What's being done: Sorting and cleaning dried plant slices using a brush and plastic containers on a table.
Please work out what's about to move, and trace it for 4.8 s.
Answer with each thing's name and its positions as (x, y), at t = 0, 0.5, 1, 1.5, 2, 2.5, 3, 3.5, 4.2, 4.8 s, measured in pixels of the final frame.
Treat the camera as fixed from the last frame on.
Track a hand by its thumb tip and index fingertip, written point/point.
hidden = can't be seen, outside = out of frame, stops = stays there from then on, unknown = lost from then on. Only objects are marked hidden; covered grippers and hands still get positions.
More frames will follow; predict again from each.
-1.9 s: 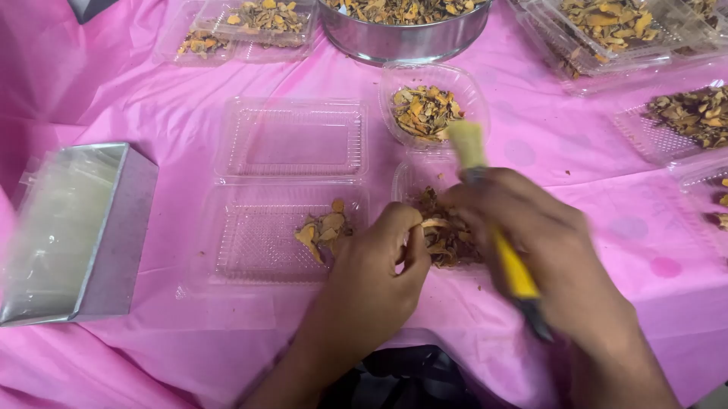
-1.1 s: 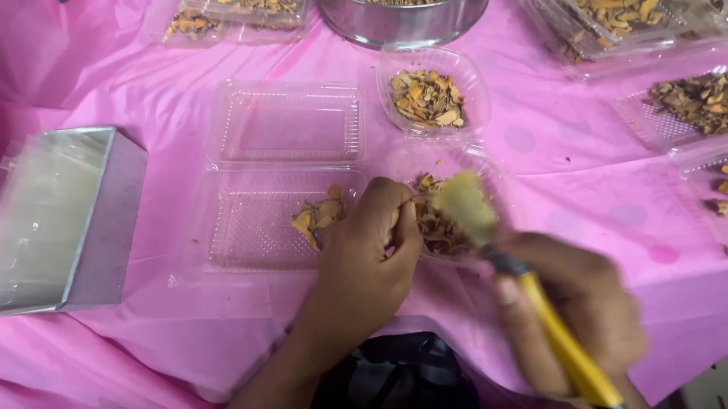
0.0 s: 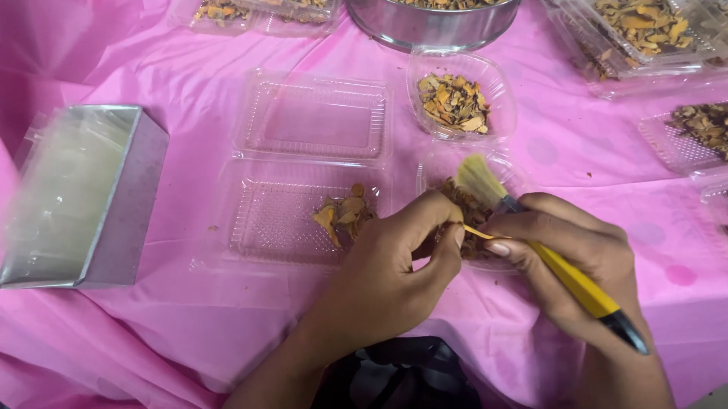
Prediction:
yellow-handled paintbrush: (548, 254) (539, 307) (615, 305) (592, 261) (524, 228) (561, 232) (549, 245) (574, 303) (530, 274) (558, 293)
long curved dried slice: (478, 233) (473, 228) (469, 223) (452, 208) (373, 230) hidden hidden hidden hidden hidden
small orange dried slice: hidden hidden hidden hidden hidden (490, 212) (477, 229) (451, 212) (459, 224) (490, 250)
left hand: (457, 234)/(457, 246) (438, 221)/(457, 215) (449, 229)/(460, 229) (426, 225)/(436, 222) (331, 184)/(316, 164) (470, 238)/(474, 239) (468, 238)/(471, 243) (440, 226)/(447, 231) (449, 233)/(453, 245) (477, 261)/(476, 269)
right hand: (502, 246)/(485, 238) (493, 282)/(503, 264) (581, 277)/(599, 250) (553, 215)/(540, 204) (480, 239)/(484, 230) (494, 222)/(496, 207) (480, 237)/(483, 223) (532, 274)/(550, 246) (477, 241)/(488, 226) (504, 246)/(500, 234)

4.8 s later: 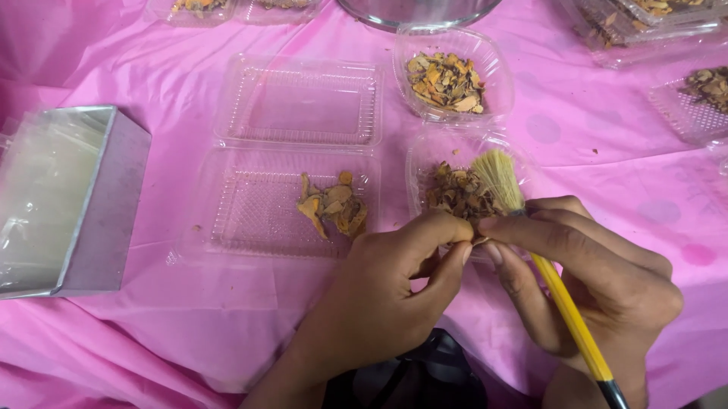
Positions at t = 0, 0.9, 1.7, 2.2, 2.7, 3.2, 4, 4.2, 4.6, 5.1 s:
yellow-handled paintbrush: (555, 286) (575, 323) (615, 221) (582, 211) (584, 253) (555, 226) (523, 265) (567, 266) (601, 292) (578, 317)
rounded clear clamshell container of dried slices: (457, 134) (457, 134) (457, 134) (457, 134) (462, 157) stops
small orange dried slice: (479, 241) (440, 213) hidden hidden hidden hidden hidden hidden hidden hidden
thin orange dried slice: hidden hidden hidden hidden hidden hidden hidden (458, 232) (429, 212) (428, 205)
left hand: (466, 254)/(465, 263) (427, 255)/(416, 253) (311, 207)/(311, 209) (384, 230)/(412, 193) (437, 281)/(432, 296) (441, 278)/(434, 293) (451, 251)/(451, 258) (444, 252)/(444, 256) (430, 232)/(425, 245) (420, 228)/(421, 234)
right hand: (494, 236)/(490, 223) (529, 294)/(548, 258) (584, 180)/(557, 176) (533, 206)/(540, 179) (554, 227)/(523, 219) (506, 252)/(499, 206) (548, 279)/(473, 224) (523, 256)/(493, 226) (587, 319)/(566, 232) (534, 301)/(527, 261)

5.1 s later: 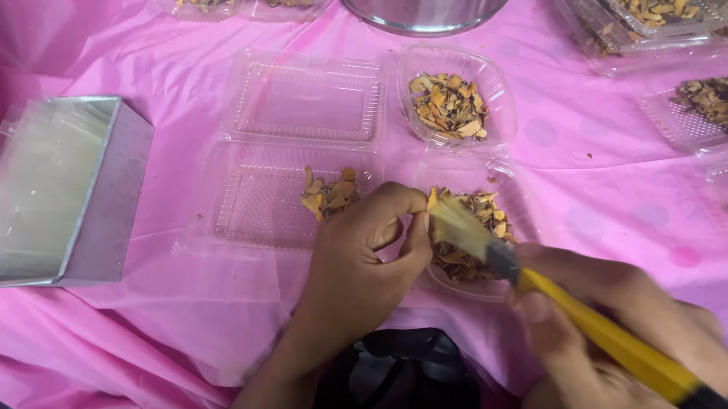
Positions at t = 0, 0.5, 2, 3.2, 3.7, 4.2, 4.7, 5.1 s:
yellow-handled paintbrush: (574, 309) (529, 316) (542, 259) (517, 320) (586, 323) (576, 199) (555, 193) (566, 222)
thin orange dried slice: (432, 200) hidden (472, 241) (431, 202) (445, 212) hidden hidden hidden
pale orange dried slice: hidden hidden hidden hidden hidden hidden (499, 221) (480, 218)
left hand: (424, 222)/(425, 228) (418, 219)/(420, 229) (455, 251)/(462, 247) (430, 218)/(435, 232) (434, 216)/(438, 231) (348, 199)/(347, 204) (458, 237)/(454, 243) (467, 227)/(474, 220)
right hand: (534, 294)/(526, 256) (503, 309)/(471, 301) (494, 257)/(487, 243) (501, 313)/(484, 276) (576, 321)/(567, 264) (542, 216)/(518, 193) (517, 232)/(499, 211) (488, 226)/(491, 213)

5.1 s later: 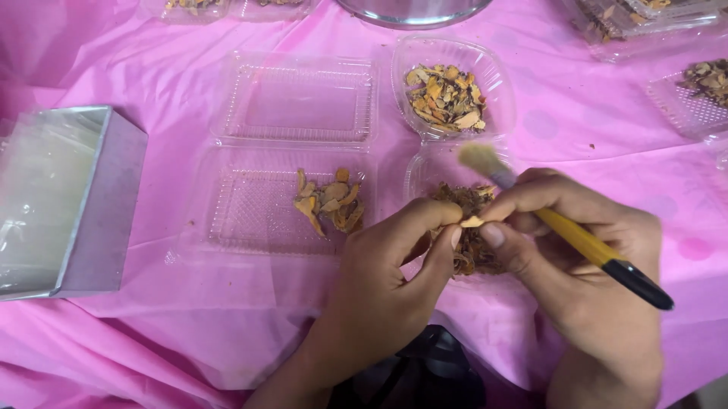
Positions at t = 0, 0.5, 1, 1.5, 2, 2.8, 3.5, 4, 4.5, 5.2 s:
yellow-handled paintbrush: (560, 224) (628, 287) (590, 319) (612, 308) (556, 313) (506, 240) (569, 268) (519, 319) (534, 313) (538, 201)
pale orange dried slice: (471, 222) (446, 218) (442, 214) (444, 216) (425, 208) (458, 248) (460, 229) hidden hidden hidden
left hand: (457, 232)/(465, 224) (435, 237)/(434, 244) (431, 247)/(429, 244) (429, 249)/(434, 242) (410, 234)/(410, 237) (452, 243)/(452, 258) (445, 242)/(448, 246) (423, 218)/(415, 241) (428, 224)/(429, 234) (435, 241)/(427, 250)
right hand: (480, 230)/(483, 216) (673, 328)/(585, 273) (541, 311)/(519, 279) (564, 328)/(524, 286) (567, 310)/(541, 270) (465, 260)/(467, 230) (539, 237)/(533, 223) (501, 307)/(490, 277) (509, 312)/(510, 269) (531, 242)/(519, 256)

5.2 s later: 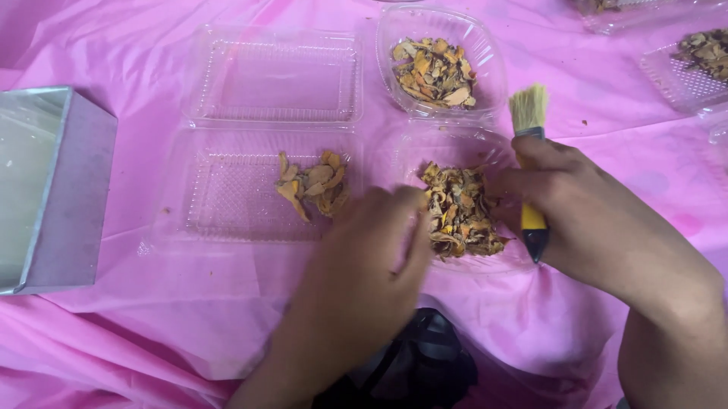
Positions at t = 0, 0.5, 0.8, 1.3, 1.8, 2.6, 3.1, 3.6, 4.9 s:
yellow-handled paintbrush: (531, 182) (561, 196) (534, 222) (656, 293) (563, 315) (558, 308) (598, 294) (551, 250) (577, 321)
small round yellow dried slice: hidden (496, 190) (452, 210) (435, 200) hidden hidden (427, 204) (463, 228) (415, 212)
left hand: (425, 227)/(416, 237) (435, 223)/(437, 218) (441, 227)/(443, 231) (427, 219)/(415, 238) (415, 219)/(421, 227) (414, 217)/(417, 222) (419, 222)/(422, 225) (432, 240)/(438, 249) (403, 224)/(396, 243)
right hand: (524, 225)/(511, 240) (507, 196)/(497, 189) (464, 216)/(462, 198) (652, 321)/(676, 246) (638, 297)/(576, 256) (570, 295)/(524, 251) (501, 254)/(493, 232) (476, 228)/(483, 217) (537, 288)/(516, 253)

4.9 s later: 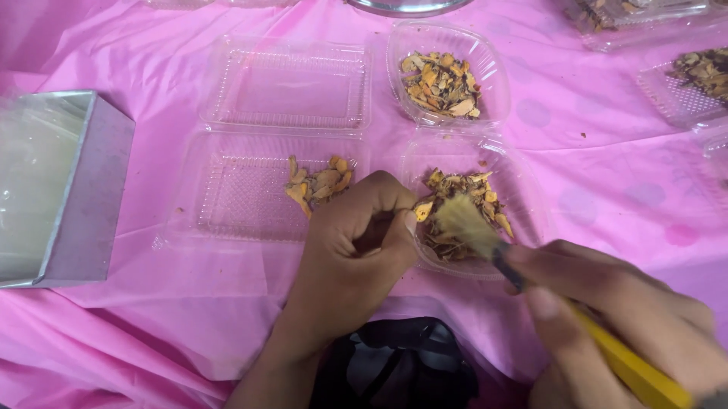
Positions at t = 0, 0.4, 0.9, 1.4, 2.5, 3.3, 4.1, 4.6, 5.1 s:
yellow-handled paintbrush: (574, 315) (568, 214) (487, 194) (517, 198) (569, 295) (545, 326) (520, 270) (539, 328) (551, 323)
small round yellow dried slice: (422, 211) (339, 203) (260, 196) stops
round pale orange dried slice: hidden hidden hidden (442, 201) (439, 215) (435, 206) (463, 227) (427, 194) (436, 204)
left hand: (410, 224)/(403, 240) (327, 211)/(329, 211) (422, 221)/(418, 230) (426, 219)/(424, 225) (427, 245)/(416, 246) (422, 221)/(422, 221) (459, 240)/(466, 232) (424, 205)/(433, 206) (430, 214)/(440, 207)
right hand: (537, 284)/(517, 251) (536, 211)/(500, 195) (445, 241)/(430, 214) (455, 219)/(447, 198) (549, 298)/(509, 254) (544, 305)/(502, 269) (469, 239)/(463, 236) (504, 310)/(502, 278) (520, 296)/(504, 277)

